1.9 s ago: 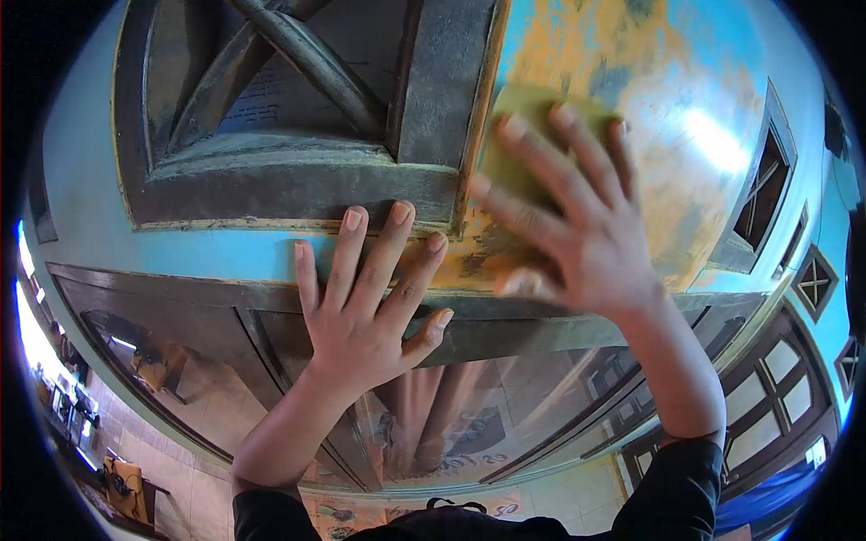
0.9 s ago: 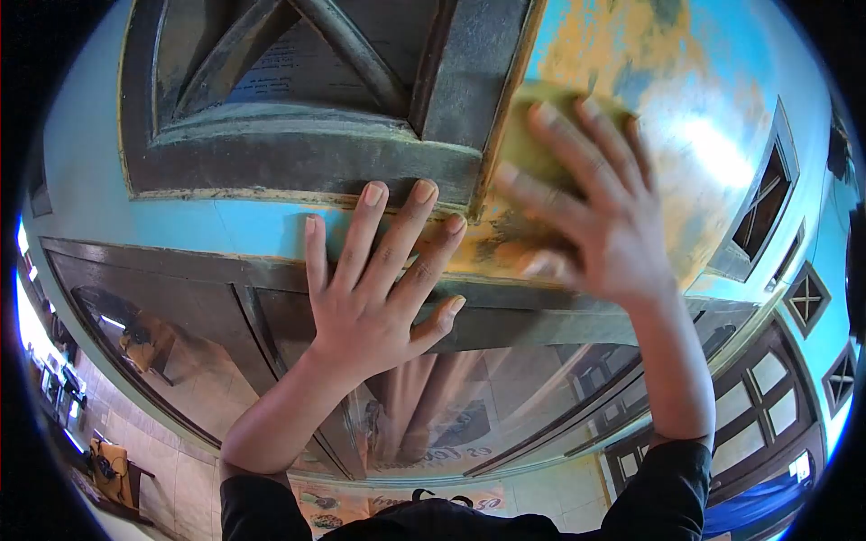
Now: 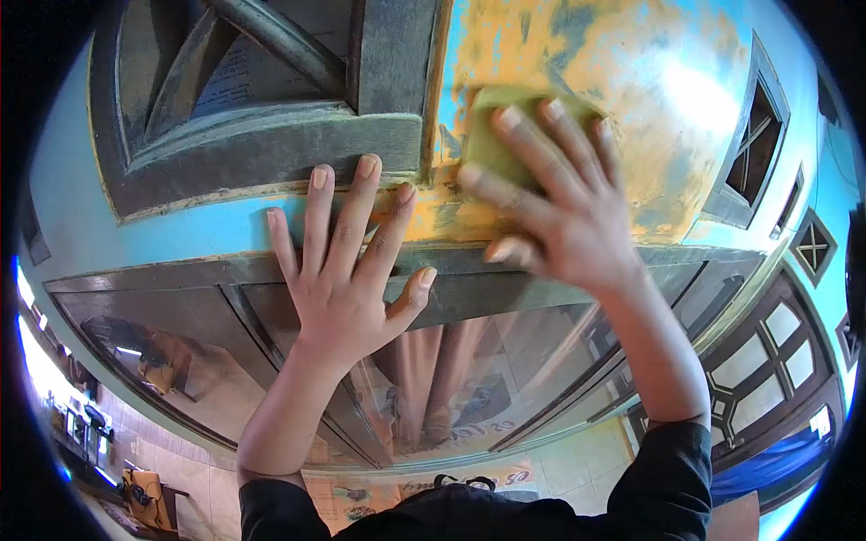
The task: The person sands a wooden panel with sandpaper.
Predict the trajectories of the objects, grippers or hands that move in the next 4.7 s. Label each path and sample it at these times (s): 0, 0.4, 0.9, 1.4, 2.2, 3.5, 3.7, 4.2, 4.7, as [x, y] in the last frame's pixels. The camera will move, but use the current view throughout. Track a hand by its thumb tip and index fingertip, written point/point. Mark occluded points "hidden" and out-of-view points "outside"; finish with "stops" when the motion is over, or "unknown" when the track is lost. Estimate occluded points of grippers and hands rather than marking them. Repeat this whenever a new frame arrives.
yellow-green sandpaper sheet: [533, 149] [649, 106] [618, 227] [699, 210] [669, 249] [693, 231] [720, 183] [687, 211] [737, 153]
left hand: [425, 265]/[397, 188] [424, 259]/[393, 185] [484, 272]/[446, 196] [563, 238]/[549, 155] unknown
right hand: [481, 246]/[474, 162] [600, 138]/[600, 80] [563, 277]/[573, 224] [656, 239]/[663, 197] [643, 280]/[653, 237] [654, 260]/[670, 215] [684, 211]/[699, 166] [656, 259]/[660, 197] [691, 183]/[711, 132]

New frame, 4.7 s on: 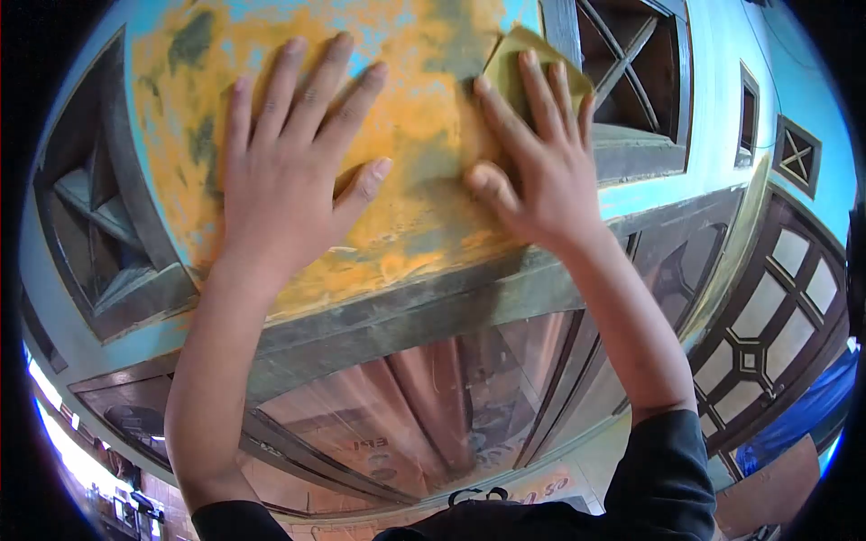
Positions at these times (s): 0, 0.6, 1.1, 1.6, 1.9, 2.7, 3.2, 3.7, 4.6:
yellow-green sandpaper sheet: [533, 87] outside outside [293, 137] [282, 79] [263, 77] outside outside [342, 15]
left hand: [370, 156]/[379, 70] [237, 39]/outside [220, 33]/outside [198, 91]/[196, 23] [191, 131]/[188, 61] [338, 147]/[324, 28] [321, 19]/outside outside [416, 95]/outside
right hand: [461, 172]/[477, 86] [353, 100]/[343, 11] [307, 69]/outside [308, 266]/[256, 195] [268, 206]/[236, 126] [381, 146]/[345, 123] [399, 105]/[379, 52] [459, 33]/outside outside

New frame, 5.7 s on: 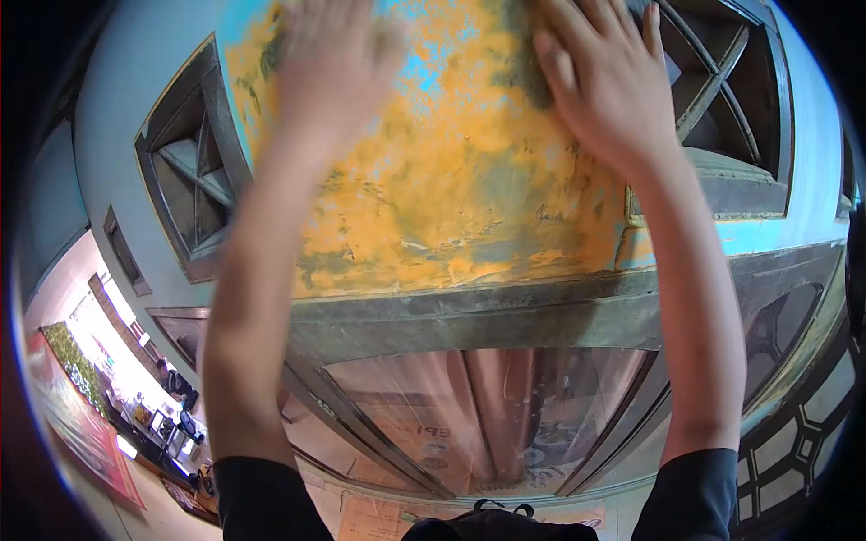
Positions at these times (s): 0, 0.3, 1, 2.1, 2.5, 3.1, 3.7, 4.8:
yellow-green sandpaper sheet: [340, 41] [322, 45] [327, 148] [314, 211] [301, 206] [286, 254] [274, 289] [255, 292]
left hand: [407, 33]/outside [386, 56]/outside [406, 184]/[355, 105] [380, 242]/[330, 176] [349, 232]/[323, 173] [331, 279]/[304, 231] [332, 312]/[276, 271] [306, 307]/[262, 273]
right hand: [551, 43]/outside [560, 185]/[534, 115] [536, 251]/[545, 186] [508, 290]/[538, 230] unknown

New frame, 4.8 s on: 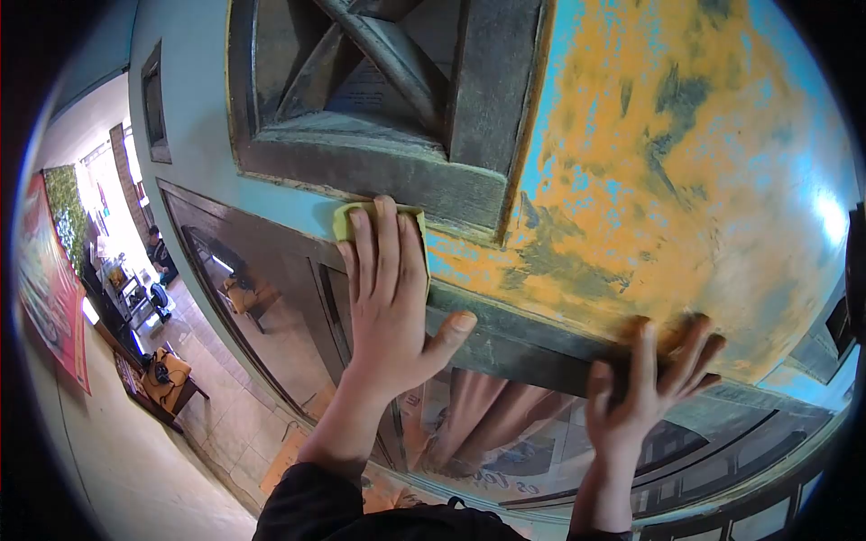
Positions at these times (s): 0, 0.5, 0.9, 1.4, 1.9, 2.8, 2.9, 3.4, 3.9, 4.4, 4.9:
yellow-green sandpaper sheet: [382, 246] [410, 262] [404, 239] [429, 274] [431, 258] [472, 255] [471, 273] [486, 210] [488, 224] [524, 150] [536, 247]
left hand: [475, 309]/[404, 218] [481, 341]/[431, 244] [490, 319]/[432, 221] [509, 356]/[451, 253] [507, 356]/[451, 248] [549, 353]/[497, 239] [543, 367]/[496, 261] [580, 313]/[531, 185] [570, 324]/[528, 199] [608, 269]/[562, 120] [608, 339]/[575, 220]
right hand: [603, 362]/[642, 320] [583, 364]/[596, 331] [582, 363]/[598, 332] [580, 366]/[596, 334] [580, 368]/[595, 334] [577, 368]/[589, 335] [575, 371]/[586, 339] [584, 381]/[604, 346] [740, 342]/[775, 293] [726, 337]/[757, 294] [725, 346]/[752, 306]

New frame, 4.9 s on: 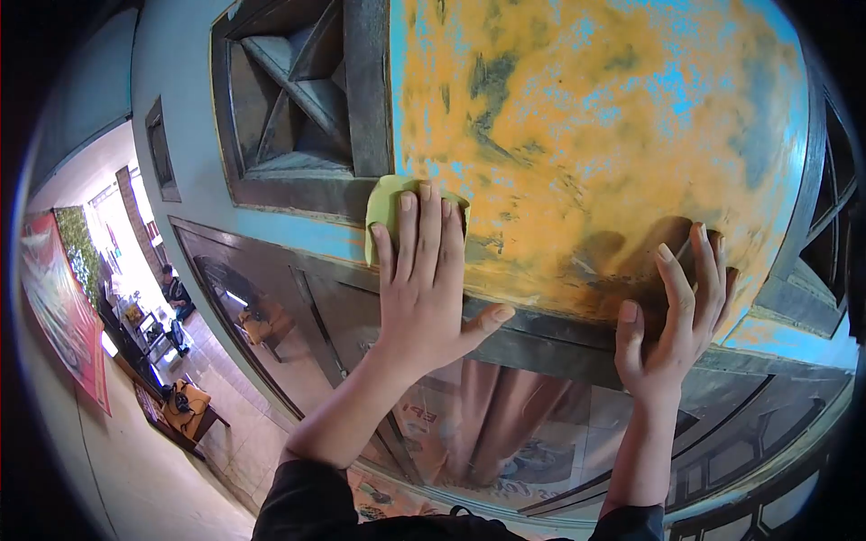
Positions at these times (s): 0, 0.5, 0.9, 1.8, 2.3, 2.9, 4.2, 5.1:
yellow-green sandpaper sheet: [417, 226] [425, 156] [433, 177] [473, 214] [470, 152] [527, 152] [606, 203] [743, 172]
left hand: [510, 300]/[443, 200] [535, 259]/[462, 145] [539, 263]/[473, 148] [551, 316]/[514, 205] [578, 247]/[516, 123] [604, 267]/[587, 143] [605, 305]/[663, 238] [681, 197]/[703, 198]
right hand: [637, 294]/[659, 246] [633, 296]/[655, 249] [632, 297]/[654, 251] [628, 302]/[646, 257] [623, 305]/[644, 260] [695, 216]/[723, 144] [698, 250]/[722, 186] [726, 376]/[757, 271]

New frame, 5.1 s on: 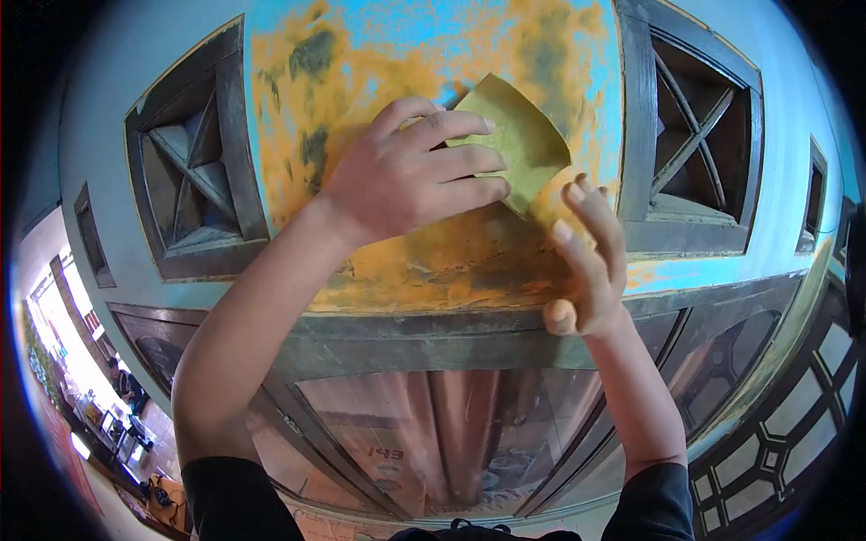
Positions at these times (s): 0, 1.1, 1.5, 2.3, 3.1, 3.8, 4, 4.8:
yellow-green sandpaper sheet: [511, 146] [456, 122] [444, 176] [419, 133] [440, 259] [452, 302] [501, 281] [481, 304]
left hand: [469, 188]/[489, 181] [359, 108]/[341, 41] [346, 123]/[331, 54] [330, 114]/[328, 55] [333, 144]/[326, 87] [351, 296]/[343, 242] [351, 296]/[342, 242] [356, 301]/[341, 246]
right hand: [551, 316]/[549, 219] [406, 209]/[410, 114] [391, 263]/[391, 182] [385, 228]/[374, 144] [405, 317]/[403, 257] [401, 344]/[417, 288] [435, 309]/[471, 253] [426, 350]/[441, 297]

